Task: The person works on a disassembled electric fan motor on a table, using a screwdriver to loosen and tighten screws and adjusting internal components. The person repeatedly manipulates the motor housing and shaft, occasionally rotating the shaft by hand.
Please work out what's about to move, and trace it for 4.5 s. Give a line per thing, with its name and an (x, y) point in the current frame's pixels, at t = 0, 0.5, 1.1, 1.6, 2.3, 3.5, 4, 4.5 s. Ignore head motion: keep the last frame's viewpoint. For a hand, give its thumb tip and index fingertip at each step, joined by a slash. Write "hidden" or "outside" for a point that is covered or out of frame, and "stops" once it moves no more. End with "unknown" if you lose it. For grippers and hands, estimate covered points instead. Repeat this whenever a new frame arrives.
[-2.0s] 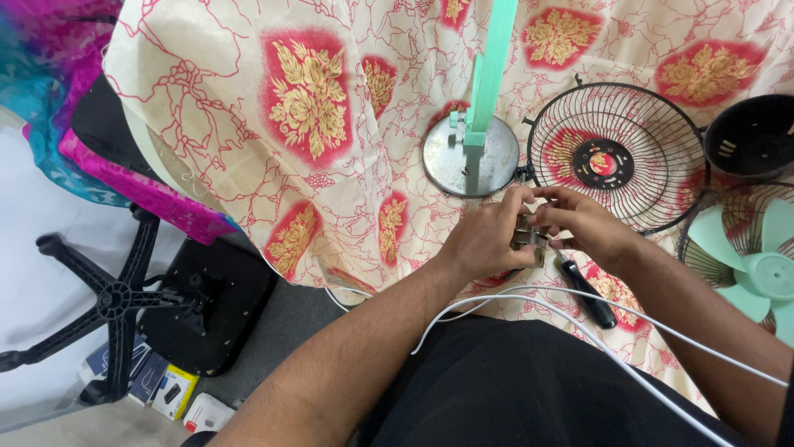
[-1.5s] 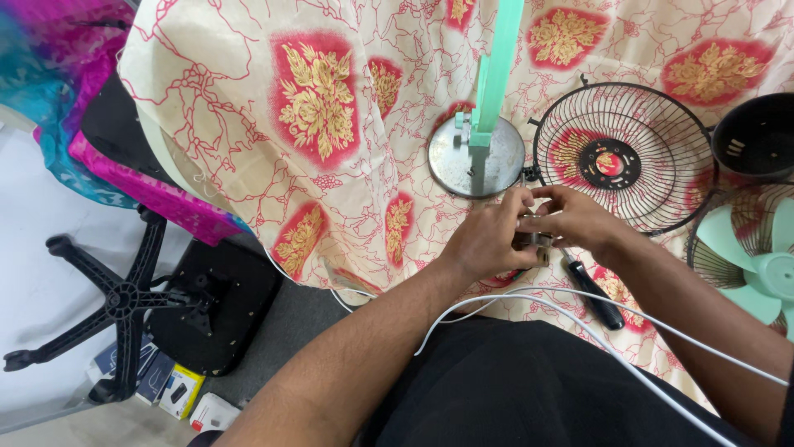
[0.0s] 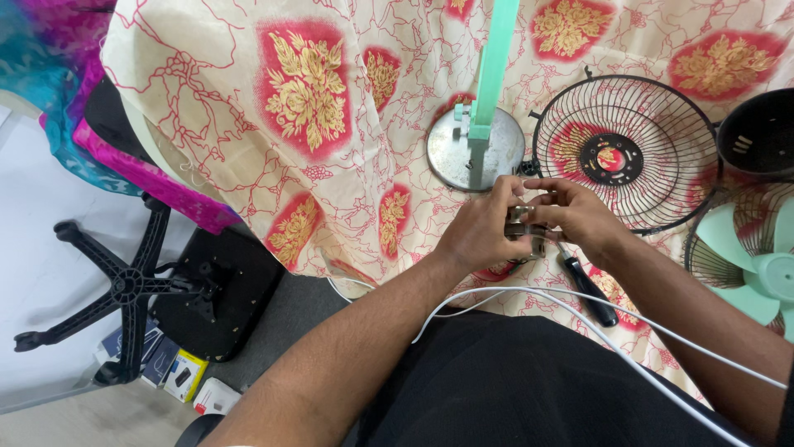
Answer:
black-handled screwdriver: (577, 273) (577, 273) (577, 273) (573, 266) (595, 285) (587, 291) (590, 290) (594, 287)
left hand: (527, 239)/(518, 185) (529, 238)/(520, 185) (530, 238)/(522, 185) (533, 234)/(512, 192) (535, 222)/(525, 190) (536, 223)/(528, 193) (540, 226)/(528, 213) (546, 225)/(527, 211)
right hand: (528, 212)/(527, 187) (525, 212)/(524, 187) (526, 215)/(523, 195) (560, 287)/(593, 266) (603, 298)/(597, 301) (593, 301)/(584, 302) (594, 299)/(580, 300) (595, 301)/(589, 303)

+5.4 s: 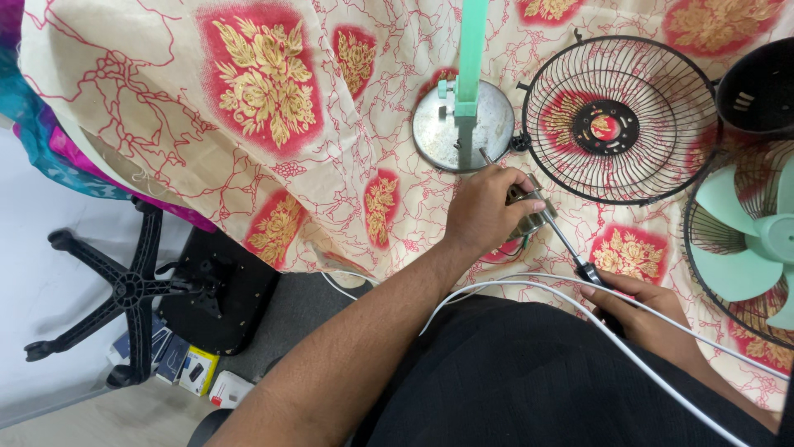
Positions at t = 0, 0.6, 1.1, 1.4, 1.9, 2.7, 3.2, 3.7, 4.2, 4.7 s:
black-handled screwdriver: (588, 273) (588, 273) (592, 266) (588, 267) (595, 262) (601, 257) (621, 245) stops
left hand: (545, 207)/(527, 195) (545, 206)/(525, 194) (544, 204)/(526, 190) (546, 200)/(527, 189) (552, 195)/(532, 184) (545, 200)/(528, 183) (546, 201)/(529, 184) (547, 204)/(532, 179) (546, 203)/(535, 176) (546, 206)/(535, 186)
right hand: (594, 293)/(589, 283) (603, 288)/(584, 285) (602, 289)/(600, 269) (591, 296)/(593, 283) (617, 275)/(592, 282) (624, 266)/(618, 294) (646, 271)/(647, 263) (634, 255)/(633, 280) (631, 253)/(628, 277) (639, 249)/(626, 273)

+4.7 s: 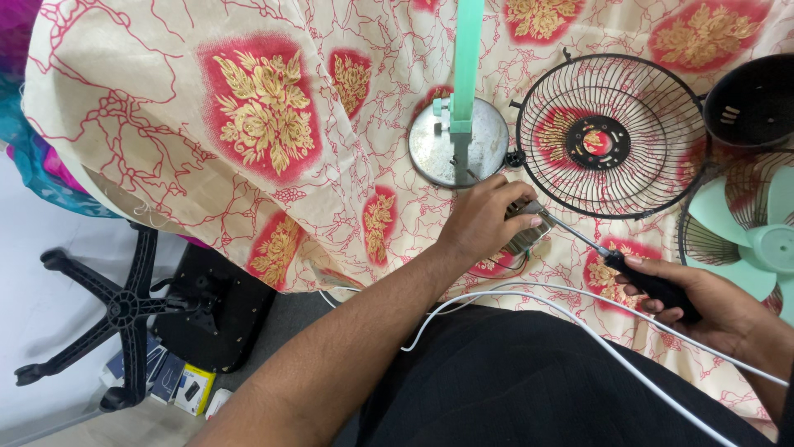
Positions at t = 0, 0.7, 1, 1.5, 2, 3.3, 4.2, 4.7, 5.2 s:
right hand: (634, 261)/(622, 285) (634, 260)/(630, 282) (635, 260)/(626, 285) (632, 261)/(624, 282) (626, 266)/(613, 276) (657, 281)/(663, 261) (672, 279)/(661, 279) (646, 294)/(643, 307) (653, 276)/(639, 309)

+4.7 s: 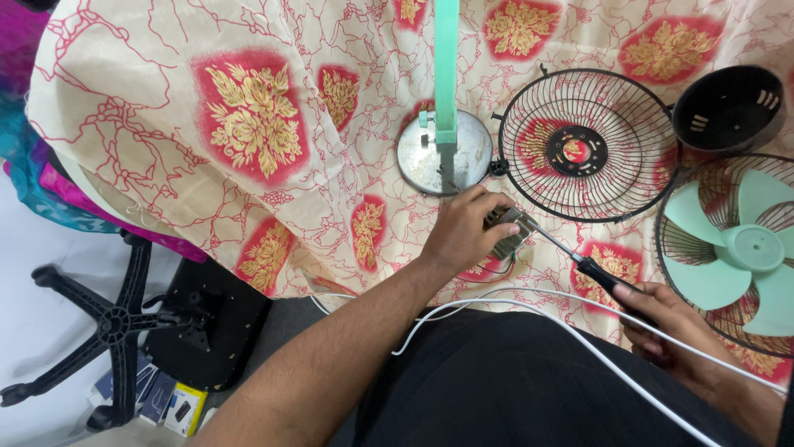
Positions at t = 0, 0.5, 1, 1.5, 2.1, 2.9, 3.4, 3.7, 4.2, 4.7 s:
right hand: (633, 296)/(630, 309) (637, 279)/(626, 311) (604, 306)/(607, 302) (617, 302)/(634, 284) (614, 283)/(626, 292) (627, 284)/(613, 297) (630, 287)/(630, 280) (614, 283)/(618, 273) (613, 281)/(606, 304) (611, 302)/(619, 294)

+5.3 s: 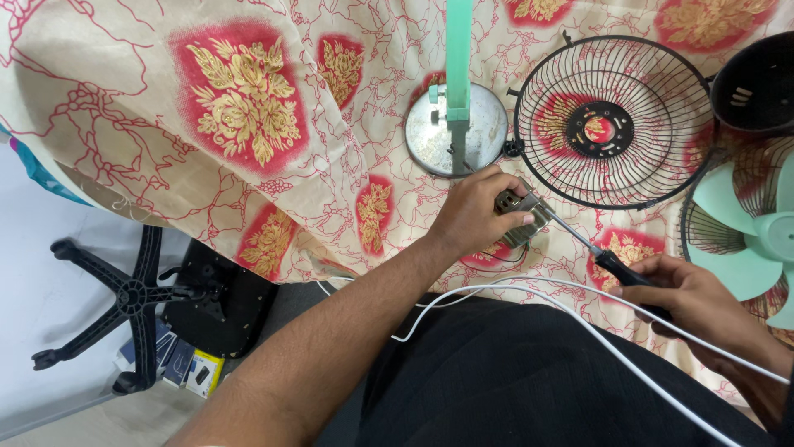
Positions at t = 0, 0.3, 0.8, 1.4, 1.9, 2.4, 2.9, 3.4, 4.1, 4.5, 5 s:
metal fan motor: (520, 216) (520, 217) (521, 215) (520, 215) (518, 212) (519, 215) (517, 218) (515, 214) (527, 204) (526, 209) (522, 195)
black-handled screwdriver: (608, 260) (613, 255) (611, 256) (607, 261) (612, 256) (604, 260) (616, 260) (614, 262) (599, 240) (592, 247) hidden
left hand: (531, 221)/(519, 196) (531, 222)/(520, 198) (533, 221)/(521, 197) (532, 221)/(521, 196) (532, 219)/(519, 166) (529, 223)/(523, 179) (526, 227)/(520, 187) (521, 217)/(527, 179) (560, 241)/(518, 153) (543, 244)/(515, 153) (538, 223)/(500, 138)
right hand: (623, 289)/(625, 288) (619, 278)/(633, 257) (623, 262)/(621, 278) (607, 276)/(610, 283) (609, 277)/(619, 256) (605, 272)/(607, 270) (618, 272)/(620, 276) (613, 288)/(622, 261) (596, 272)/(613, 236) (581, 267)/(606, 230) (536, 253)/(546, 201)

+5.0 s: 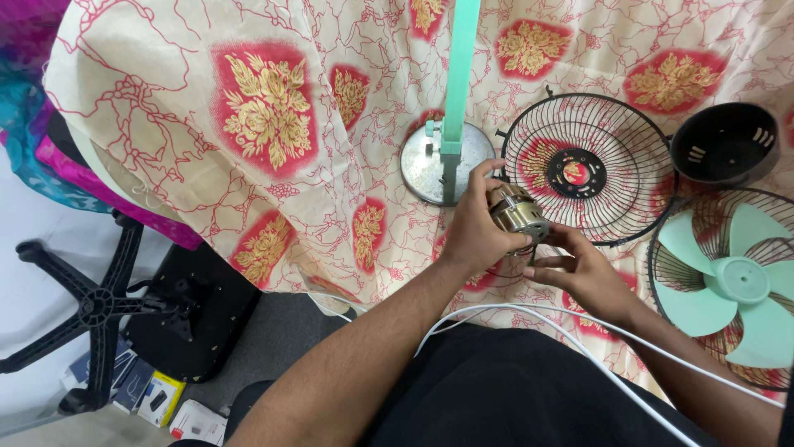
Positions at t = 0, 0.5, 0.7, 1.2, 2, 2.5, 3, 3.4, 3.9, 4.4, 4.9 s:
metal fan motor: (517, 216) (514, 228) (509, 236) (505, 247) (511, 246) (515, 247) (513, 249) (517, 247) (520, 247) (532, 248) (516, 247)
left hand: (531, 242)/(501, 164) (511, 231)/(481, 177) (522, 248)/(503, 179) (433, 196)/(428, 181) (506, 238)/(492, 217) (484, 193)/(491, 189) (488, 205)/(493, 195) (499, 194)/(491, 200) (503, 187)/(497, 187) (544, 246)/(541, 233) (522, 242)/(507, 233)
right hand: (528, 270)/(536, 225) (519, 250)/(534, 209) (513, 274)/(523, 218) (508, 285)/(522, 225) (509, 283)/(521, 223) (520, 282)/(529, 221) (518, 283)/(525, 224) (520, 283)/(530, 220) (521, 283)/(531, 219) (522, 278)/(537, 211) (540, 243)/(528, 231)

